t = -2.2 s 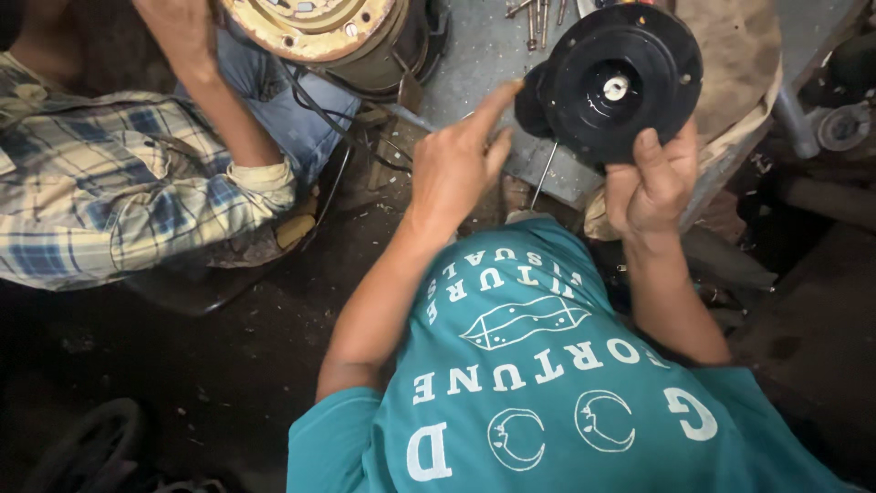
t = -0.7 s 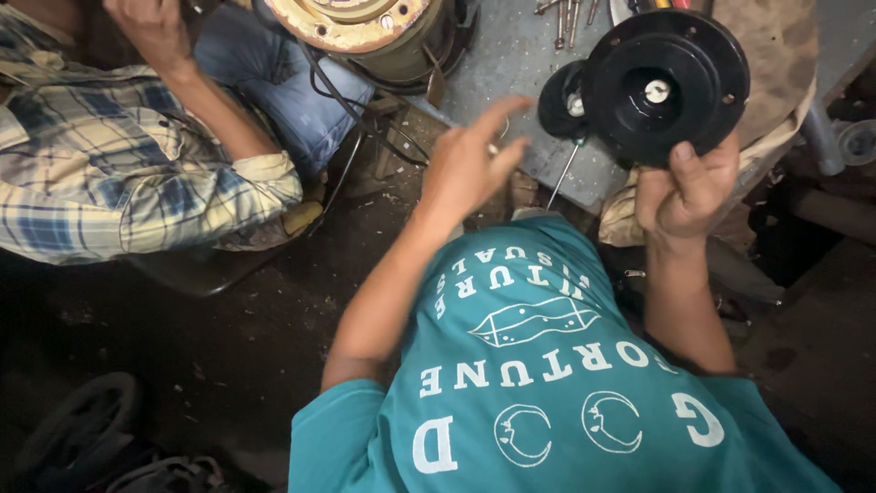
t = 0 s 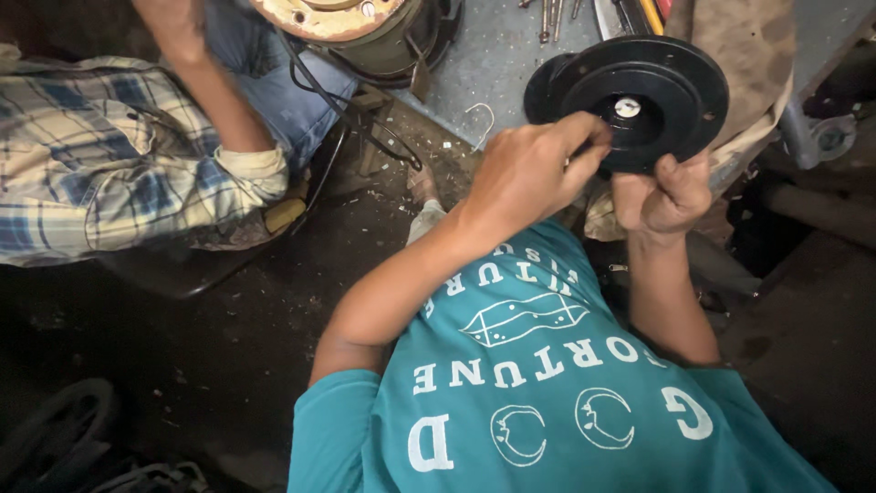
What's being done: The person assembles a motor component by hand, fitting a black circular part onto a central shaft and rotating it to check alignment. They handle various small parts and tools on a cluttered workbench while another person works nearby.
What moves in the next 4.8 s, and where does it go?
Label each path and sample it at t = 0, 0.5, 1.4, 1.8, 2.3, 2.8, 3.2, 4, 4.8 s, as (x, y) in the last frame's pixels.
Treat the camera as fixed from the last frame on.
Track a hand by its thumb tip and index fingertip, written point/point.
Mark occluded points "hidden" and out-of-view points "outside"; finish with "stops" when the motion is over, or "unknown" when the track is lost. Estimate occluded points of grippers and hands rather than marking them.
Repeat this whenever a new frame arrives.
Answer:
black round flanged pump cover: (638, 104) (629, 110) (637, 111) (636, 93) (617, 102) (602, 108) (607, 98) (596, 110) (587, 108)
left hand: (603, 151)/(598, 139) (616, 161)/(616, 136) (526, 139)/(525, 123) (510, 140)/(494, 138) (547, 131)/(582, 101) (537, 102)/(541, 93) (559, 109)/(542, 78) (571, 93)/(559, 88) (564, 101)/(549, 101)
right hand: (667, 158)/(668, 99) (657, 164)/(667, 100) (664, 164)/(674, 95) (657, 152)/(670, 99) (635, 159)/(657, 126) (630, 153)/(643, 112) (638, 131)/(643, 87) (612, 143)/(620, 101) (632, 124)/(609, 93)

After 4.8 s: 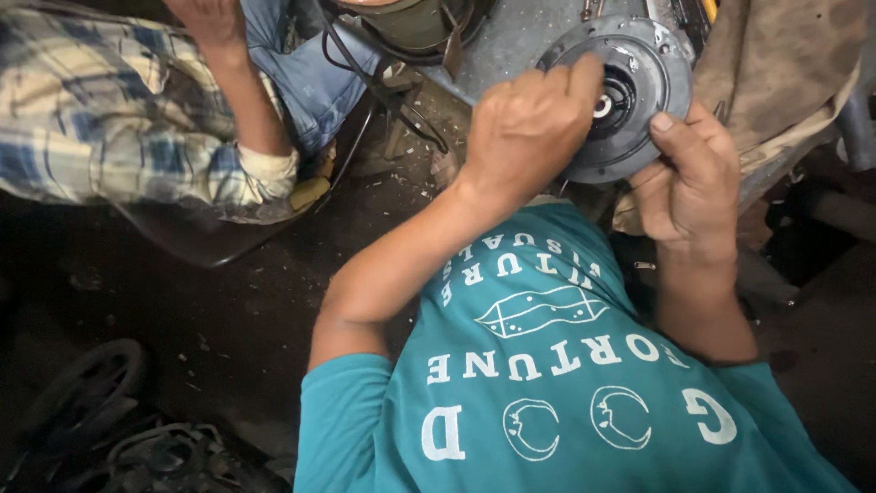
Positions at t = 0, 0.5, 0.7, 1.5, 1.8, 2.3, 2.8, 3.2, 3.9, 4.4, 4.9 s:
black round flanged pump cover: (616, 99) (621, 85) (659, 72) (657, 72) (655, 70) (675, 76) (650, 75) (654, 78) (642, 67) (698, 61) (689, 76)
small white cylindrical sleeve: hidden hidden (493, 174) hidden hidden hidden hidden hidden (569, 122) (427, 188) hidden
left hand: (592, 90)/(576, 89) (618, 143)/(602, 136) (534, 149)/(526, 131) (572, 123)/(586, 96) (651, 108)/(660, 84) (612, 100)/(597, 89) (624, 56)/(617, 29) (622, 57)/(620, 48) (617, 106)/(613, 85) (472, 163)/(465, 147) (425, 140)/(416, 131)
right hand: (664, 117)/(641, 83) (683, 110)/(659, 76) (708, 113)/(687, 58) (716, 114)/(695, 60) (706, 129)/(690, 78) (733, 112)/(704, 67) (721, 111)/(684, 72) (718, 115)/(684, 78) (696, 110)/(679, 60) (723, 129)/(733, 58) (707, 150)/(723, 76)

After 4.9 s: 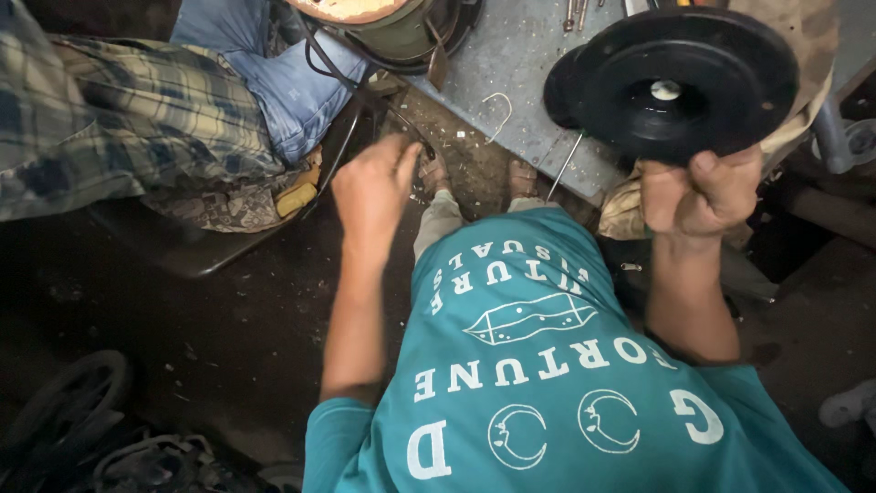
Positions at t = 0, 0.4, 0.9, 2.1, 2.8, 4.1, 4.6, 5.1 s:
black round flanged pump cover: (680, 85) (655, 102) (655, 105) (770, 62) (767, 89) (755, 94) (770, 93) (740, 77)
black impeller with white hub: (560, 92) (560, 92) (560, 92) (560, 92) (622, 74) (663, 106) (673, 43) (770, 69)
left hand: (417, 146)/(408, 137) (597, 154)/(605, 117) (621, 151)/(628, 125) (526, 102)/(515, 89) (568, 79)/(565, 51) (622, 152)/(610, 116) (620, 73)/(611, 15) (660, 123)/(665, 31)
right hand: (698, 158)/(714, 85) (685, 171)/(693, 110) (682, 174)/(700, 115) (778, 117)/(795, 62) (772, 147)/(796, 100) (738, 148)/(773, 105) (756, 148)/(795, 102) (723, 140)/(753, 97)

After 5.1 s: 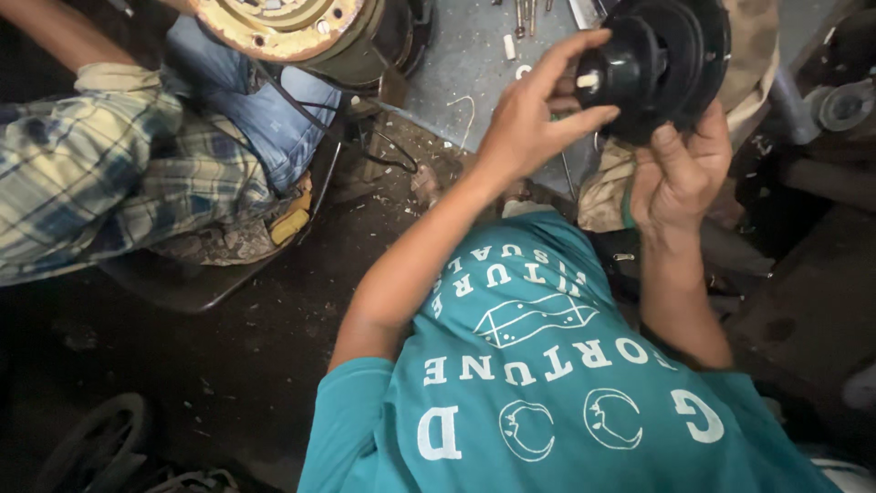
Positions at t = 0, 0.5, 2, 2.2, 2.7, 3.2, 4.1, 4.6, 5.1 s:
black round flanged pump cover: (668, 63) (650, 64) (610, 86) (607, 83) (637, 50) (658, 42) (647, 48) (648, 72) (635, 82)
black impeller with white hub: (626, 71) (611, 72) (567, 95) (565, 92) (574, 62) (545, 55) (504, 66) (537, 63) (620, 99)
left hand: (605, 116)/(591, 32) (610, 115)/(595, 32) (549, 136)/(547, 55) (551, 136)/(549, 54) (557, 103)/(548, 26) (520, 96)/(524, 17) (506, 106)/(480, 33) (543, 114)/(498, 58) (600, 129)/(568, 99)
right hand: (663, 124)/(685, 79) (646, 133)/(664, 84) (618, 133)/(644, 81) (613, 131)/(650, 73) (632, 85)/(658, 28) (655, 72)/(682, 12) (682, 73)/(659, 45) (692, 91)/(658, 53) (671, 94)/(636, 41)

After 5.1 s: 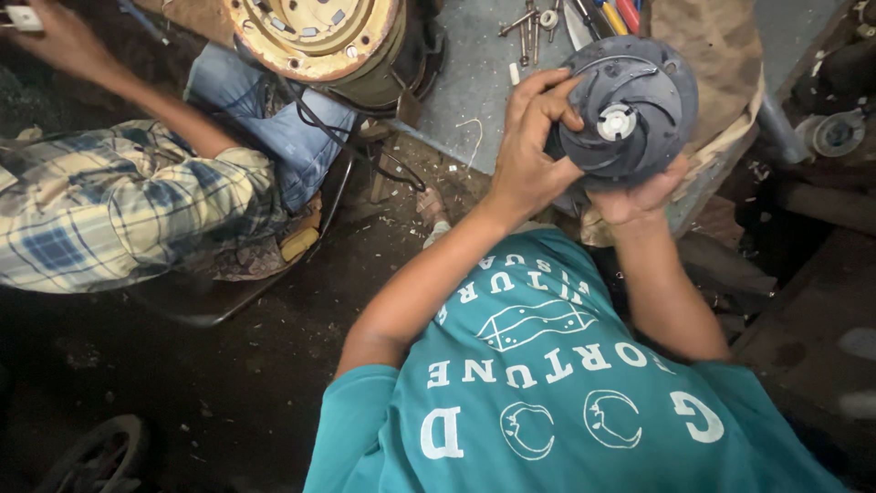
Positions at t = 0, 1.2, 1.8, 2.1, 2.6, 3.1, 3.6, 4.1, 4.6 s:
black round flanged pump cover: (631, 108) (613, 122) (612, 128) (607, 128) (602, 118) (619, 125) (609, 128) (610, 134) (650, 124)
black impeller with white hub: (617, 120) (582, 125) (584, 139) (576, 145) (582, 126) (596, 137) (586, 144) (589, 146) (633, 134)
left hand: (599, 149)/(570, 121) (586, 188)/(581, 69) (577, 196)/(593, 92) (575, 196)/(590, 101) (570, 195)/(526, 82) (593, 198)/(548, 95) (555, 129)/(540, 71) (526, 106)/(527, 86) (458, 156)/(454, 149)
right hand: (665, 119)/(631, 71) (614, 166)/(636, 99) (623, 151)/(627, 95) (617, 142)/(612, 106) (644, 102)/(602, 71) (662, 111)/(613, 82) (650, 118)/(599, 86) (651, 124)/(609, 96) (701, 115)/(661, 87)

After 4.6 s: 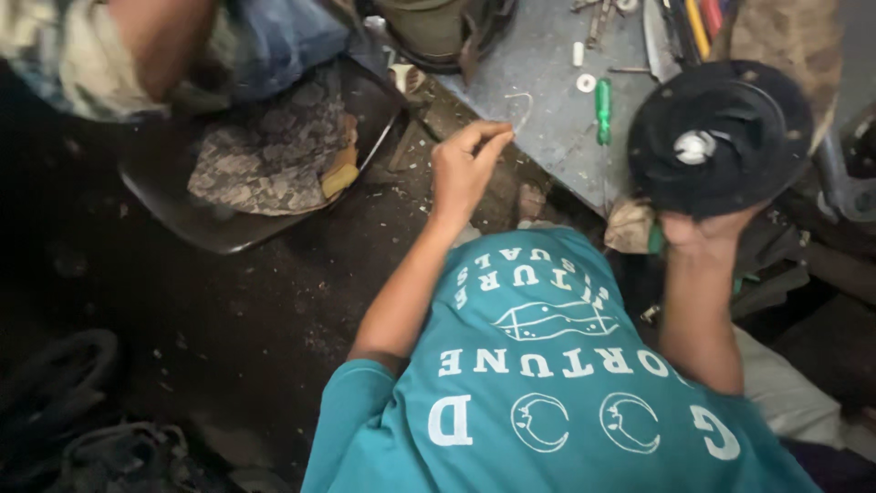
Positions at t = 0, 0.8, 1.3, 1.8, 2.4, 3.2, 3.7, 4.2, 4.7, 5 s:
black round flanged pump cover: (720, 137) (787, 157) (826, 253) (836, 257) (848, 264) (844, 253) (849, 238) (825, 218) (799, 218) (800, 216)
black impeller with white hub: (699, 144) (772, 152) (809, 247) (819, 255) (826, 259) (808, 238) (814, 222) (795, 203) hidden hidden
black pump casing with pipe fittings: hidden hidden hidden hidden (785, 113) (759, 137) (762, 142) (781, 168) (788, 185) (785, 183)
left hand: (507, 134)/(505, 127) outside outside outside (750, 95)/(811, 22) (669, 112)/(774, 68) (673, 116)/(778, 74) (688, 117)/(807, 90) (703, 120)/(808, 96) (702, 125)/(806, 98)
right hand: (778, 137)/(742, 101) (833, 173)/(822, 133) (854, 277)/(857, 237) (865, 288)/outside (867, 296)/outside (860, 309)/(864, 247) (851, 294)/(871, 227) (826, 251)/(864, 203) (780, 243)/(841, 196) (779, 244)/(840, 197)

